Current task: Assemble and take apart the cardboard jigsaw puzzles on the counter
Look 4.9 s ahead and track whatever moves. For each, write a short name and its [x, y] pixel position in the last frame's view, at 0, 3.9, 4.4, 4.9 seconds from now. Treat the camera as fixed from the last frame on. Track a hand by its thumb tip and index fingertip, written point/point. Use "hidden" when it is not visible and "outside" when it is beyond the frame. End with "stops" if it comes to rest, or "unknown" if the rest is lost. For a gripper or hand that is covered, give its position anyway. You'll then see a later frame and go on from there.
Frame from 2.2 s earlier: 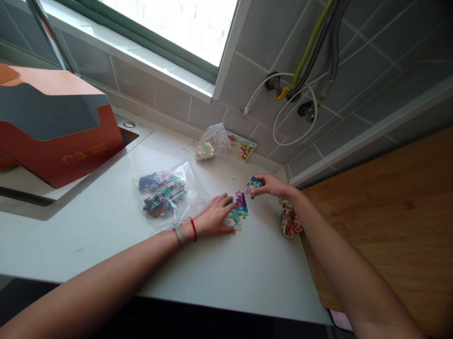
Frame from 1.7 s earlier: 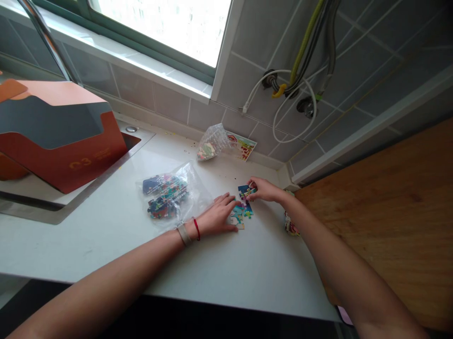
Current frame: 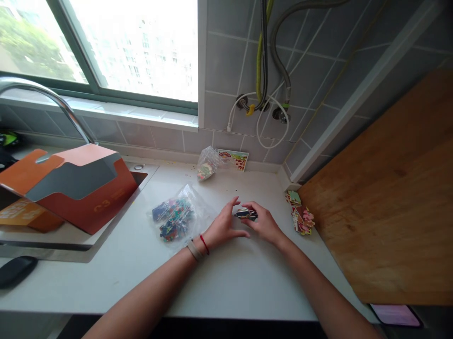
black earbud case: [16, 271] [16, 271] [16, 271] [44, 267]
left hand: [248, 237]/[238, 197] outside/[149, 328] [55, 305]/[64, 283] [69, 258]/[55, 247]

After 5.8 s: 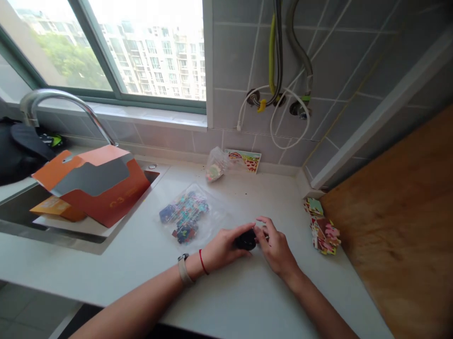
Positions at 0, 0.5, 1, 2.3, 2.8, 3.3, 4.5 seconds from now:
black earbud case: [246, 240] [243, 243] [239, 235] [230, 284] [228, 287] [233, 289] [219, 281]
right hand: [259, 226]/[256, 222] [238, 229]/[242, 220] [262, 255]/[257, 244] [235, 294]/[239, 261] [231, 302]/[235, 267] [244, 299]/[242, 262] [241, 286]/[236, 264]

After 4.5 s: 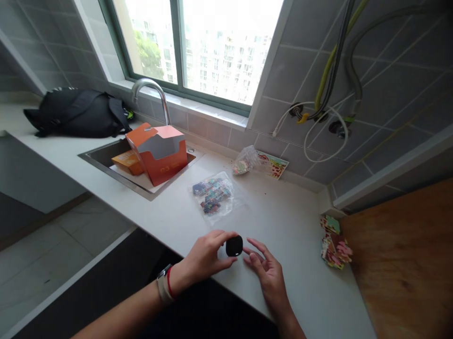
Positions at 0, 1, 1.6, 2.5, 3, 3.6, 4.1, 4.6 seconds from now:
black earbud case: [234, 246] [163, 204] stops
clear zip bag of puzzle pieces: [214, 196] [216, 194] [221, 170] stops
pile of giraffe puzzle pieces: [335, 250] [335, 250] [335, 250] [332, 243] [326, 225] [331, 236] [290, 223] [294, 224]
left hand: [233, 258]/[237, 236] [211, 226]/[214, 205] [226, 183]/[225, 171] [259, 218]/[261, 219] [258, 214]/[260, 217] [256, 215]/[259, 217] [256, 219]/[260, 221] [257, 223]/[261, 225]
right hand: [252, 254]/[248, 240] [304, 266]/[295, 259] [303, 265]/[292, 260] [322, 242]/[342, 235] [324, 228]/[334, 218] [333, 230]/[345, 221] [285, 219]/[286, 207] [299, 220]/[298, 212]

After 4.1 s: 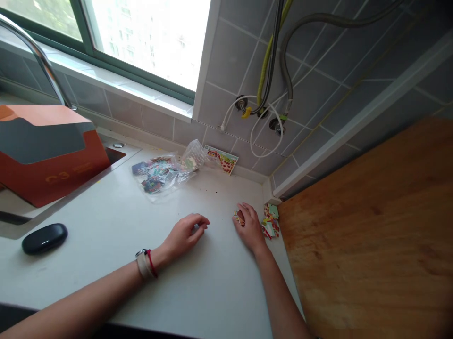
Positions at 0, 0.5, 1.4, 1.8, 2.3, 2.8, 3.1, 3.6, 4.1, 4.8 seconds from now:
pile of giraffe puzzle pieces: [239, 218] [242, 219] [247, 218] [257, 215] [257, 217] [259, 218] [264, 221] [260, 218] [258, 214] [261, 219]
pink and brown corner puzzle piece: hidden hidden hidden hidden hidden hidden [227, 222] [215, 233] [212, 240] [212, 240]
teal puzzle piece: hidden hidden hidden hidden hidden hidden hidden [257, 214] [246, 194] [246, 194]
yellow-green puzzle piece: hidden hidden hidden hidden hidden hidden hidden hidden [255, 208] [244, 215]
left hand: [204, 226]/[208, 226] [205, 229]/[210, 230] [205, 228]/[209, 229] [211, 211]/[211, 214] [206, 209]/[210, 198] [208, 219]/[216, 204] [211, 218]/[216, 203] [212, 240]/[213, 227] [211, 252]/[210, 232] [210, 250]/[212, 232]
right hand: [235, 217]/[236, 204] [246, 216]/[246, 207] [245, 219]/[245, 209] [254, 215]/[257, 206] [249, 216]/[260, 206] [257, 214]/[263, 211] [227, 229]/[230, 214] [253, 219]/[264, 210] [257, 211]/[259, 207] [259, 226]/[263, 215]

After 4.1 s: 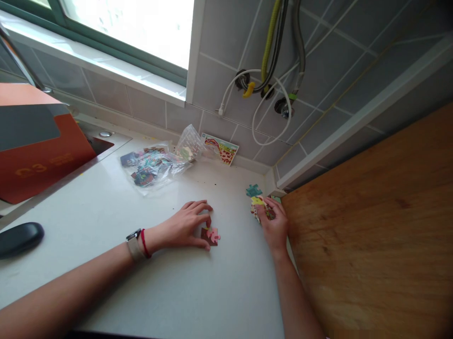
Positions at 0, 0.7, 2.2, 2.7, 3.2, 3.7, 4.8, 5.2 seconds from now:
pile of giraffe puzzle pieces: [262, 208] [264, 213] [267, 216] [273, 219] stops
pink and yellow puzzle piece: hidden hidden [274, 222] [237, 227] [217, 223] [218, 222] [225, 226] [221, 230]
yellow-green puzzle piece: [258, 201] [245, 209] stops
left hand: [210, 250]/[209, 228] [208, 248]/[211, 228] [208, 249]/[208, 229] [207, 251]/[208, 229] [208, 251]/[212, 226] [203, 238]/[205, 221] stops
right hand: [260, 205]/[262, 200] [262, 219]/[266, 208] [266, 224]/[269, 219] [238, 219]/[236, 215] [219, 234]/[218, 218] [222, 229]/[218, 218] [219, 230]/[221, 213] [223, 227]/[223, 216]

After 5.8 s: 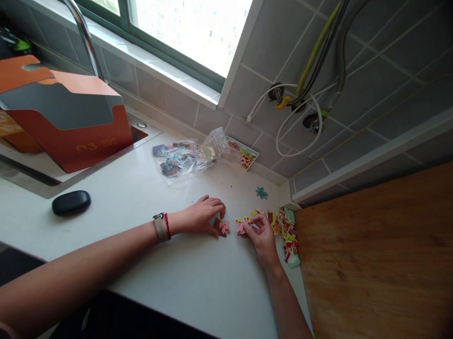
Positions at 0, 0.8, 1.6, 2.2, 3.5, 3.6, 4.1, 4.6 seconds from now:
pink and yellow puzzle piece: [243, 226] [232, 230] [232, 230] [232, 230] [233, 231] [233, 232] [233, 233] [234, 236]
right hand: [245, 223]/[249, 218] [235, 228]/[232, 220] [232, 231]/[230, 224] [232, 231]/[230, 224] [241, 230]/[234, 229] [242, 230]/[234, 230] stops

